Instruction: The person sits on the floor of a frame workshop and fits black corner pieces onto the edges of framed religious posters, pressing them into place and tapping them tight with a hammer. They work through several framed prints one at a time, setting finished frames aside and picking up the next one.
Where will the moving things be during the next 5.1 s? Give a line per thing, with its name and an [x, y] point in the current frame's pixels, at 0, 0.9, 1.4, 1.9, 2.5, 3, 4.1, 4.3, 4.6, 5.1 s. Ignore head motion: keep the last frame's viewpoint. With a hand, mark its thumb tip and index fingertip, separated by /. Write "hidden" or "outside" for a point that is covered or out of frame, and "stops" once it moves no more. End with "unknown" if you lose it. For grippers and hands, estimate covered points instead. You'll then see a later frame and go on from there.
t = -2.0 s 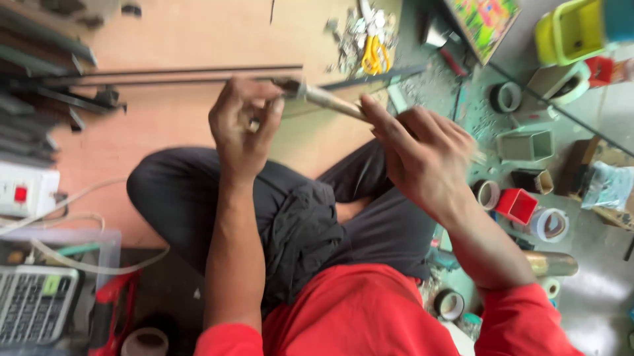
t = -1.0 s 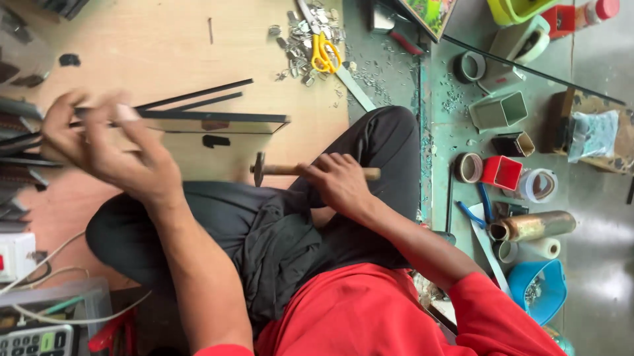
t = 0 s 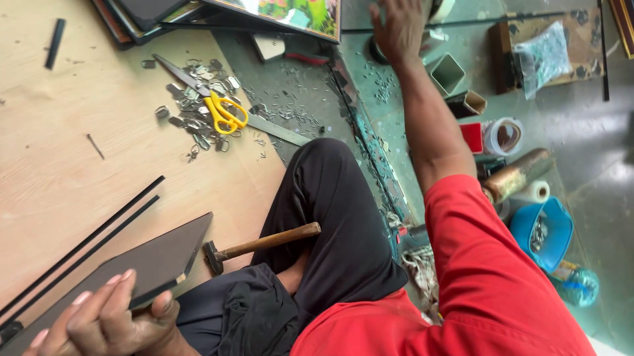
black-edged framed religious poster: [129, 272] [22, 347] outside stops
clear plastic bag of corner pieces: [542, 57] [503, 87] [145, 133] [73, 204] [140, 204] [165, 188] [83, 190] [88, 180] [128, 104] [105, 175]
left hand: [168, 296]/[135, 287] [87, 318]/[17, 308] [106, 268]/[67, 262] [97, 249]/[66, 262] [126, 246]/[102, 255] [102, 239]/[82, 255] [96, 240]/[80, 257] [95, 239]/[76, 250] [68, 240]/outside [52, 234]/[31, 244]
right hand: [380, 8]/outside [493, 101]/[517, 88] [197, 167]/[197, 142] [138, 250]/[134, 210] [144, 217]/[163, 211] [174, 184]/[192, 182] [133, 206]/[53, 199] [143, 200]/[77, 166] [143, 174]/[128, 126] [144, 181]/[120, 152]

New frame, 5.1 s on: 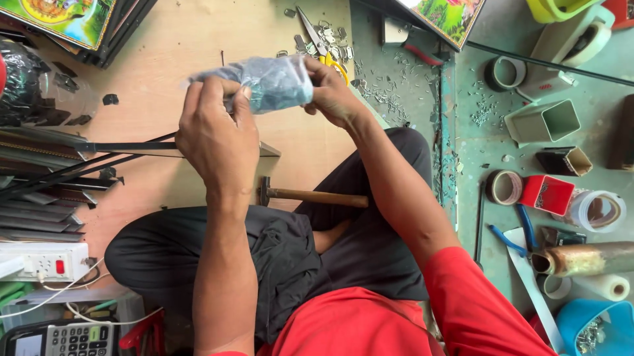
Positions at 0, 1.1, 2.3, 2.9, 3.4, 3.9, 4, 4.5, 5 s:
black-edged framed religious poster: [173, 149] [173, 149] [114, 173] [122, 173] [138, 154] [143, 159] [143, 162] [117, 170] [108, 168]
clear plastic bag of corner pieces: [258, 84] [233, 74] stops
black plastic corner piece: hidden [288, 102] [260, 131] [247, 140] [244, 130] [259, 131] [258, 135] [238, 140] [237, 140]
left hand: [247, 92]/[234, 93] [268, 166]/[237, 140] [249, 149]/[221, 129] [257, 148]/[220, 124] [241, 141]/[235, 128] [248, 131]/[245, 127] [250, 133]/[244, 129] [256, 149]/[226, 137] [251, 141]/[226, 136]
right hand: [294, 94]/[287, 64] [287, 107]/[287, 101] [269, 139]/[261, 116] [266, 140]/[245, 116] [390, 106]/[396, 89] [404, 79]/[406, 78] [407, 77]/[408, 76] [305, 109]/[304, 105] [243, 136]/[243, 129]

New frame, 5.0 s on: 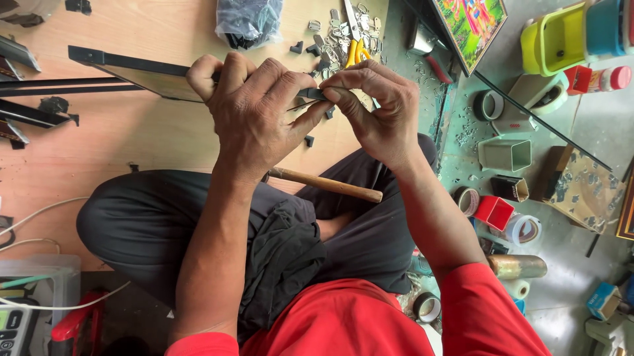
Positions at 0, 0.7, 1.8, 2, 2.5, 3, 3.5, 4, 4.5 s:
wooden-handled hammer: [319, 182] [319, 182] [485, 156] [419, 130] [358, 176] [321, 168] stops
black-edged framed religious poster: [193, 81] [198, 85] [188, 87] [191, 99] [196, 92] [189, 80] [193, 80] [285, 99] [310, 85]
black plastic corner piece: [315, 94] [308, 92] [316, 97] [315, 106] [314, 96] [308, 90] [314, 95] [221, 99] [218, 81]
left hand: [326, 100]/[306, 87] [313, 96]/[301, 89] [322, 107]/[301, 92] [327, 108]/[300, 95] [319, 107]/[298, 88] [312, 100]/[296, 82] [317, 102]/[301, 81] [255, 103]/[225, 97] [237, 85]/[217, 84]
right hand: [327, 91]/[329, 84] [322, 95]/[327, 85] [445, 159]/[455, 131] [438, 152]/[439, 124] [371, 187]/[363, 167] [299, 161]/[305, 165] [331, 102]/[322, 106] [371, 112]/[377, 102] [359, 104]/[362, 102]

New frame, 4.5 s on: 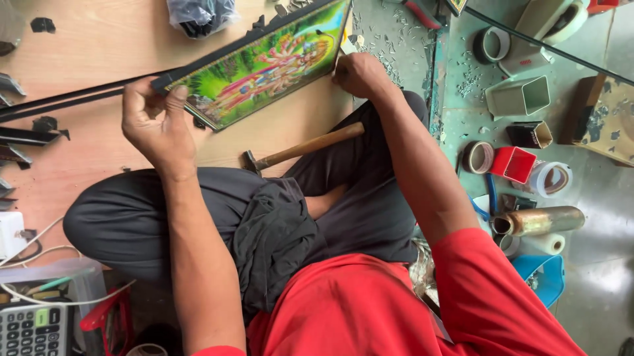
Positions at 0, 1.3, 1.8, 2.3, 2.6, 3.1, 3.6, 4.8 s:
wooden-handled hammer: [301, 149] [301, 149] [301, 149] [301, 149] [301, 149] [300, 126] [273, 99] [305, 141]
black-edged framed religious poster: [266, 67] [278, 55] [281, 47] [287, 55] [280, 67] [276, 64] [279, 65] [288, 66]
black plastic corner piece: [164, 81] [194, 75] [197, 81] [200, 88] [202, 92] [198, 86] [201, 82] hidden
left hand: [185, 82]/[165, 84] [190, 82]/[187, 69] [192, 80]/[189, 70] [203, 84]/[199, 82] [204, 87]/[199, 87] [198, 85]/[194, 85] [200, 88]/[194, 88] [244, 82]/[235, 71]
right hand: [337, 77]/[340, 74] [202, 65]/[204, 54] [193, 74]/[196, 61] [222, 92]/[191, 84] [277, 149]/[257, 125] [320, 157]/[304, 134] [296, 116]/[270, 90] [306, 148]/[298, 135]

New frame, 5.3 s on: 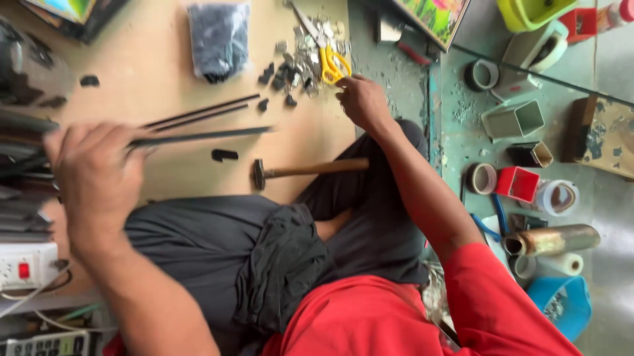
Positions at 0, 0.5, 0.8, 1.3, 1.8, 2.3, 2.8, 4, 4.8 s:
black-edged framed religious poster: [168, 139] [148, 135] [138, 137] [141, 138] [141, 138] [138, 141] [143, 141] [154, 137] [154, 136]
black plastic corner piece: hidden hidden [30, 151] [30, 149] hidden hidden hidden [44, 142] [51, 141]
black plastic corner piece: hidden [304, 84] [275, 95] [242, 109] [239, 111] [239, 116] [243, 116] [257, 122] [255, 121]
left hand: [146, 151]/[144, 138] [255, 135]/[227, 105] [256, 120]/[222, 113] [251, 114]/[219, 112] [261, 127]/[218, 111] [250, 121]/[227, 103] [245, 122]/[239, 110] [265, 122]/[247, 113] [259, 123]/[250, 116]
right hand: [336, 95]/[337, 85] [302, 89]/[305, 81] [282, 92]/[276, 85] [246, 118]/[235, 101] [259, 115]/[239, 90] [334, 106]/[339, 97] [337, 91]/[337, 89] [262, 118]/[261, 111] [269, 126]/[257, 113]

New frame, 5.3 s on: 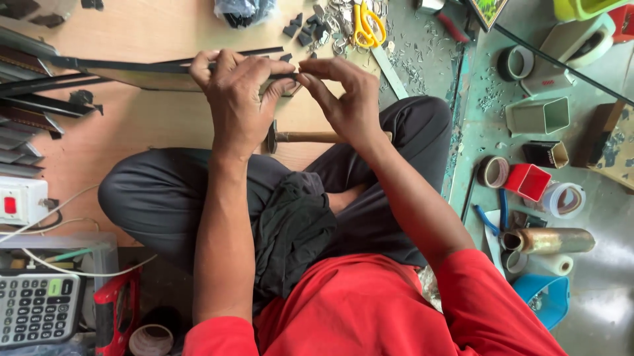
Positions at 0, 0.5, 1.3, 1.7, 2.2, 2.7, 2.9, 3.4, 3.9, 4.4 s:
wooden-handled hammer: [324, 136] [324, 136] [324, 136] [324, 136] [324, 136] [324, 136] [324, 136] [324, 136] [324, 136] [403, 83]
black plastic corner piece: [290, 76] [296, 77] [297, 77] [298, 76] [299, 75] [295, 75] [294, 75] [297, 75] [300, 76] [302, 71]
left hand: [295, 78]/[290, 65] [295, 79]/[286, 70] [292, 77]/[288, 68] [297, 82]/[292, 67] [308, 79]/[284, 69] [303, 76]/[286, 67] stops
right hand: [302, 77]/[304, 61] [303, 74]/[307, 65] [300, 84]/[294, 67] [315, 76]/[315, 65] [337, 57]/[339, 47] [302, 72]/[305, 63] [301, 73]/[304, 63] [303, 75]/[302, 63] [311, 111]/[313, 76] [400, 130]/[396, 117]

